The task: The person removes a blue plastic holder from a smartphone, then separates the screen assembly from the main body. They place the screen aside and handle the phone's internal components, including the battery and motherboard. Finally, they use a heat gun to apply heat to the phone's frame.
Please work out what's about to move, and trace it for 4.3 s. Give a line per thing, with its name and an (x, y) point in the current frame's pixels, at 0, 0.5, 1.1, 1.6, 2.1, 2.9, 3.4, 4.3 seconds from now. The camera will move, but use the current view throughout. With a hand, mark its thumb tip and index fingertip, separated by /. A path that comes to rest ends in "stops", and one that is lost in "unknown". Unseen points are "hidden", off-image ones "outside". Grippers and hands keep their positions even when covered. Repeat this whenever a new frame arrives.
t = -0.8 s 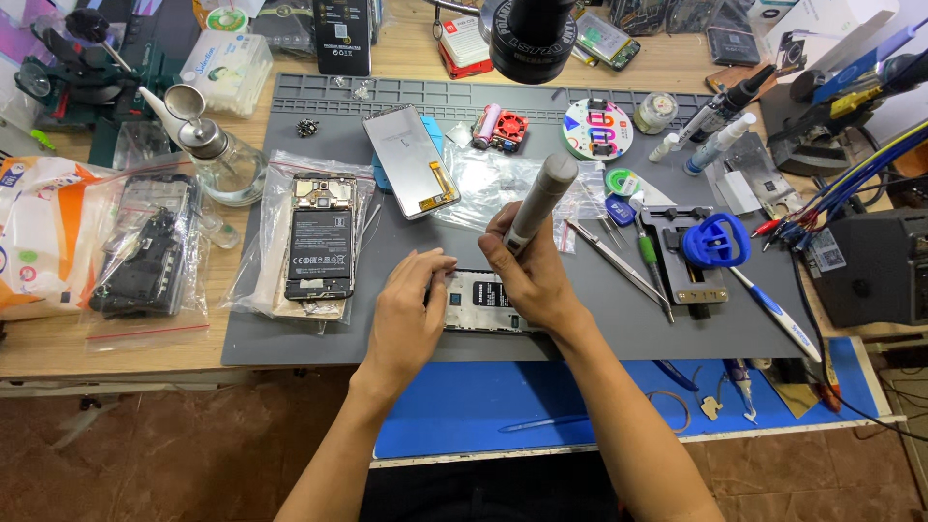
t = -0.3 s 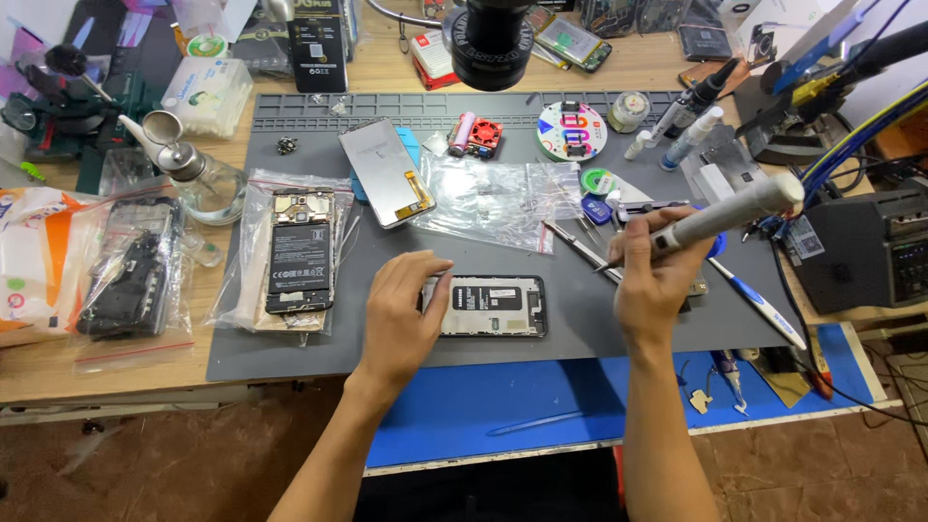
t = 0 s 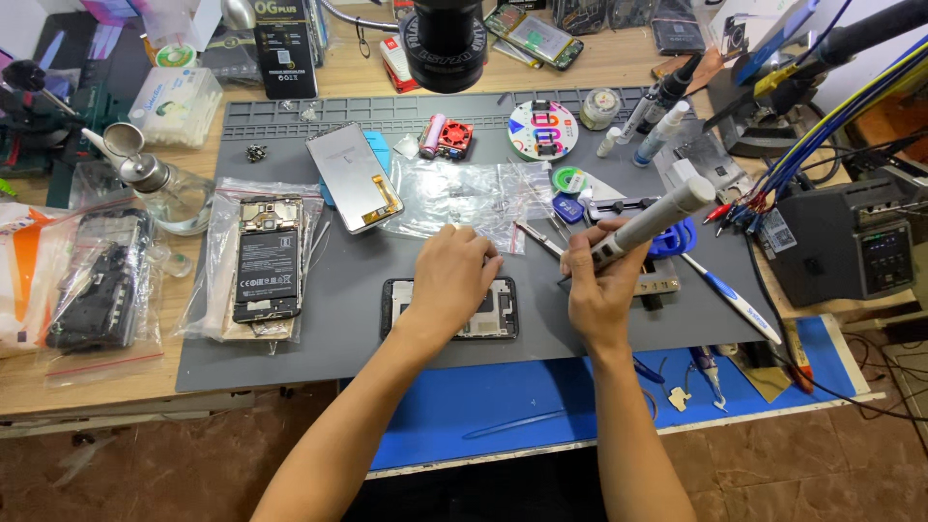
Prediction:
silver electric screwdriver: (638, 231) (647, 221) (601, 290) (530, 267) (443, 257) (419, 274) (415, 282) (461, 268)
left hand: (498, 261)/(489, 257) (529, 280)/(521, 279) (477, 362)/(468, 343) (427, 340)/(413, 325) (389, 339)/(398, 324) (371, 305)/(384, 275) (368, 298)/(384, 274) (364, 300)/(384, 277)
right hand: (578, 235)/(601, 223) (598, 228)/(610, 217) (541, 299)/(556, 291) (465, 279)/(485, 268) (392, 287)/(405, 272) (377, 306)/(387, 292) (373, 314)/(379, 303) (407, 302)/(412, 286)

